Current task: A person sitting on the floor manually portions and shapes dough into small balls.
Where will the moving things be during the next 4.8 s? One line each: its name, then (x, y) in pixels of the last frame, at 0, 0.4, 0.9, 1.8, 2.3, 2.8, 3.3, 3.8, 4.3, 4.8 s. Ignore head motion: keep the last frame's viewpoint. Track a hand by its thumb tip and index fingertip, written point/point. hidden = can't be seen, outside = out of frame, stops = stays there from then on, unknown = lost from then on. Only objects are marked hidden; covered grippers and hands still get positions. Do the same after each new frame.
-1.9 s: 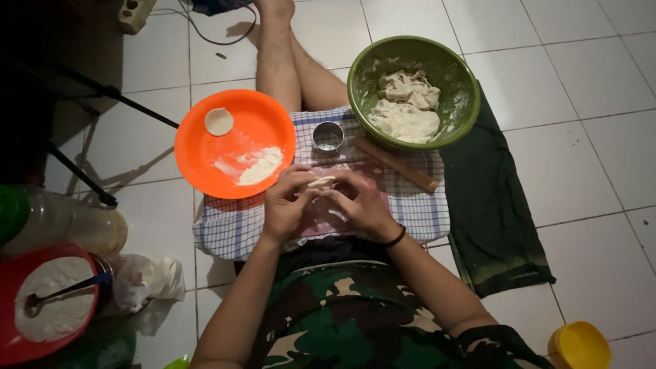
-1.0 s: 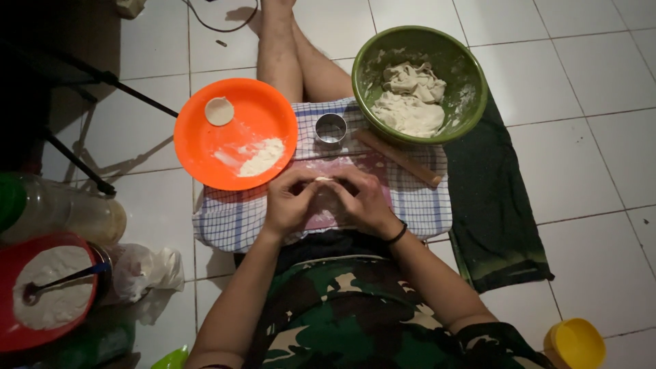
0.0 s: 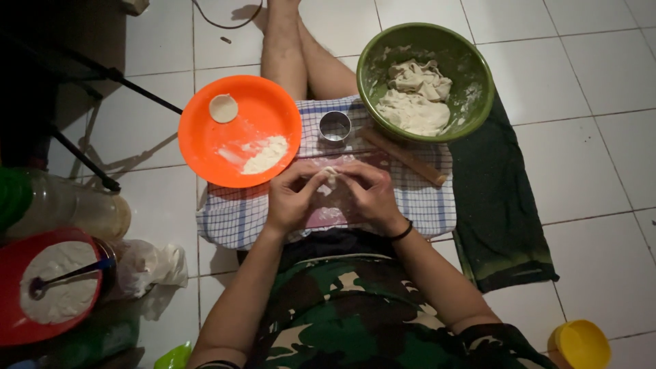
left hand: (332, 176)/(329, 172) (336, 178)/(332, 159) (333, 177)/(330, 170) (334, 179)/(329, 166) (339, 181)/(333, 167) (330, 176)/(327, 167) (328, 174)/(327, 159) (330, 174)/(327, 167) (325, 170)/(326, 165) (316, 163)/(318, 178)
right hand: (336, 177)/(334, 172) (337, 171)/(341, 159) (335, 176)/(334, 166) (335, 174)/(335, 166) (336, 176)/(336, 170) (344, 168)/(341, 162) (334, 169)/(334, 161) (332, 173)/(332, 170) (329, 177)/(328, 171) (330, 178)/(332, 176)

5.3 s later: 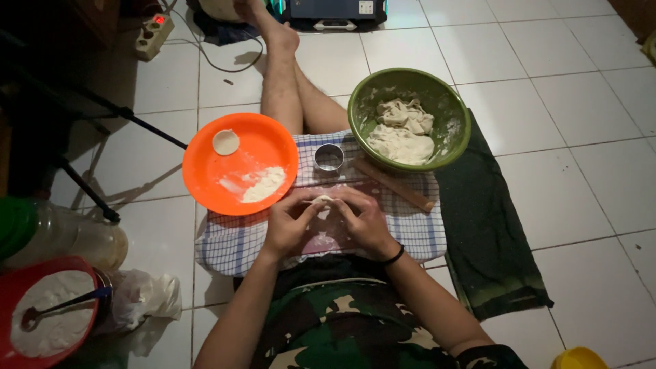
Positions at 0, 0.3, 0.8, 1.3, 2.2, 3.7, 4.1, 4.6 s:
right hand: (333, 201)/(326, 199) (328, 206)/(328, 201) (330, 202)/(334, 194) (329, 205)/(331, 198) (329, 206)/(329, 201) (321, 216)/(325, 186) (328, 206)/(328, 194) (324, 211)/(326, 196)

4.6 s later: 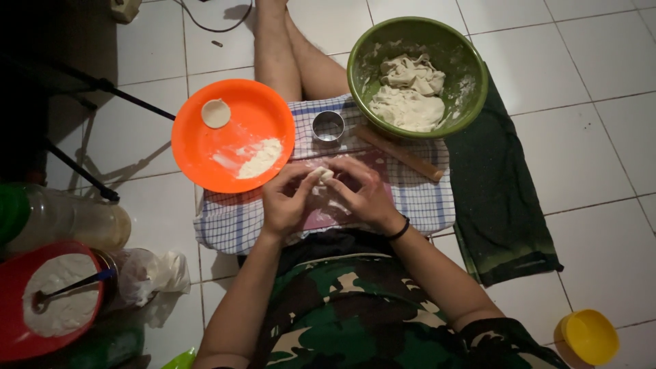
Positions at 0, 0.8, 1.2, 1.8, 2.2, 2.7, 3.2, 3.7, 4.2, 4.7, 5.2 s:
left hand: (321, 175)/(318, 167) (330, 182)/(324, 166) (327, 177)/(322, 170) (326, 182)/(321, 168) (332, 184)/(325, 164) (324, 177)/(318, 170) (327, 181)/(326, 176) (323, 176)/(319, 166) (327, 181)/(322, 168) (324, 177)/(319, 167) (330, 182)/(324, 169)

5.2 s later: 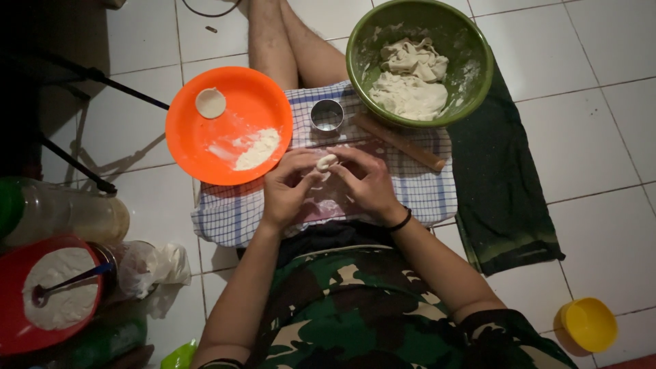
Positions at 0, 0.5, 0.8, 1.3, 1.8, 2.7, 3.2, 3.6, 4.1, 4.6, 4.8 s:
left hand: (329, 174)/(323, 161) (327, 169)/(320, 155) (327, 173)/(321, 160) (319, 168)/(322, 164) (326, 176)/(320, 153) (327, 176)/(321, 157) (320, 168)/(317, 154) (323, 165)/(318, 147) (321, 163)/(318, 148) (316, 161)/(322, 158) (322, 165)/(318, 150)
right hand: (327, 169)/(327, 151) (319, 183)/(318, 145) (322, 180)/(322, 158) (323, 178)/(325, 166) (322, 176)/(323, 162) (325, 171)/(326, 155) (322, 175)/(321, 161) (322, 170)/(323, 157) stops

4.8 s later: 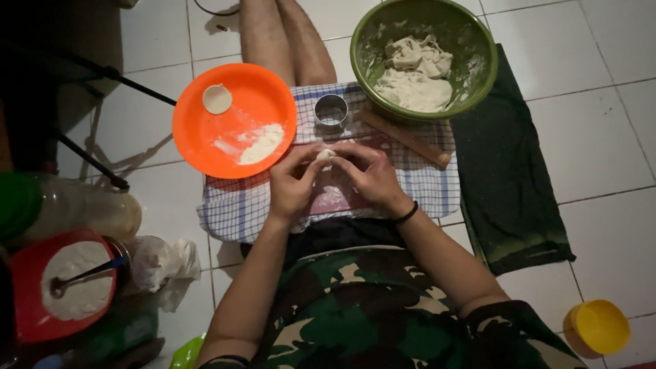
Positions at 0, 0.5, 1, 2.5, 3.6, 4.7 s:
right hand: (329, 163)/(325, 152) (332, 163)/(326, 152) (330, 165)/(334, 156) (327, 170)/(326, 149) (325, 169)/(321, 155) (455, 155)/(438, 168)

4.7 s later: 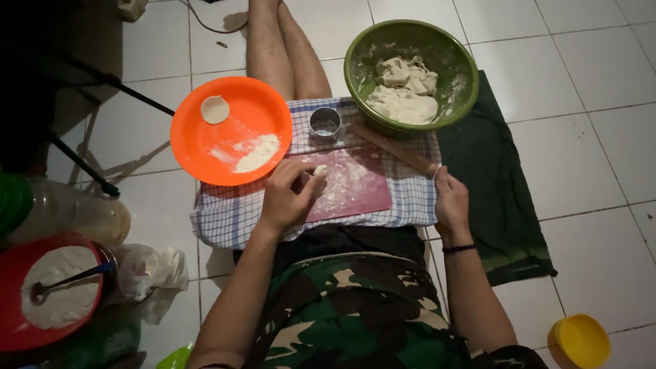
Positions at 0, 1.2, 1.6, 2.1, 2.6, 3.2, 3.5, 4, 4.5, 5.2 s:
left hand: (324, 178)/(318, 169) (316, 167)/(314, 157) (315, 169)/(312, 159) (319, 167)/(314, 156) (322, 171)/(319, 163) (323, 175)/(315, 158) (320, 171)/(315, 148) (322, 170)/(316, 155) (324, 173)/(319, 157) (320, 170)/(318, 162)
right hand: (444, 169)/(428, 182) (313, 176)/(314, 158) (317, 173)/(316, 159) (319, 172)/(315, 157) (318, 174)/(319, 167) (320, 167)/(322, 158) (321, 166)/(323, 159) (322, 166)/(320, 157) (322, 168)/(320, 160) (317, 174)/(319, 158)

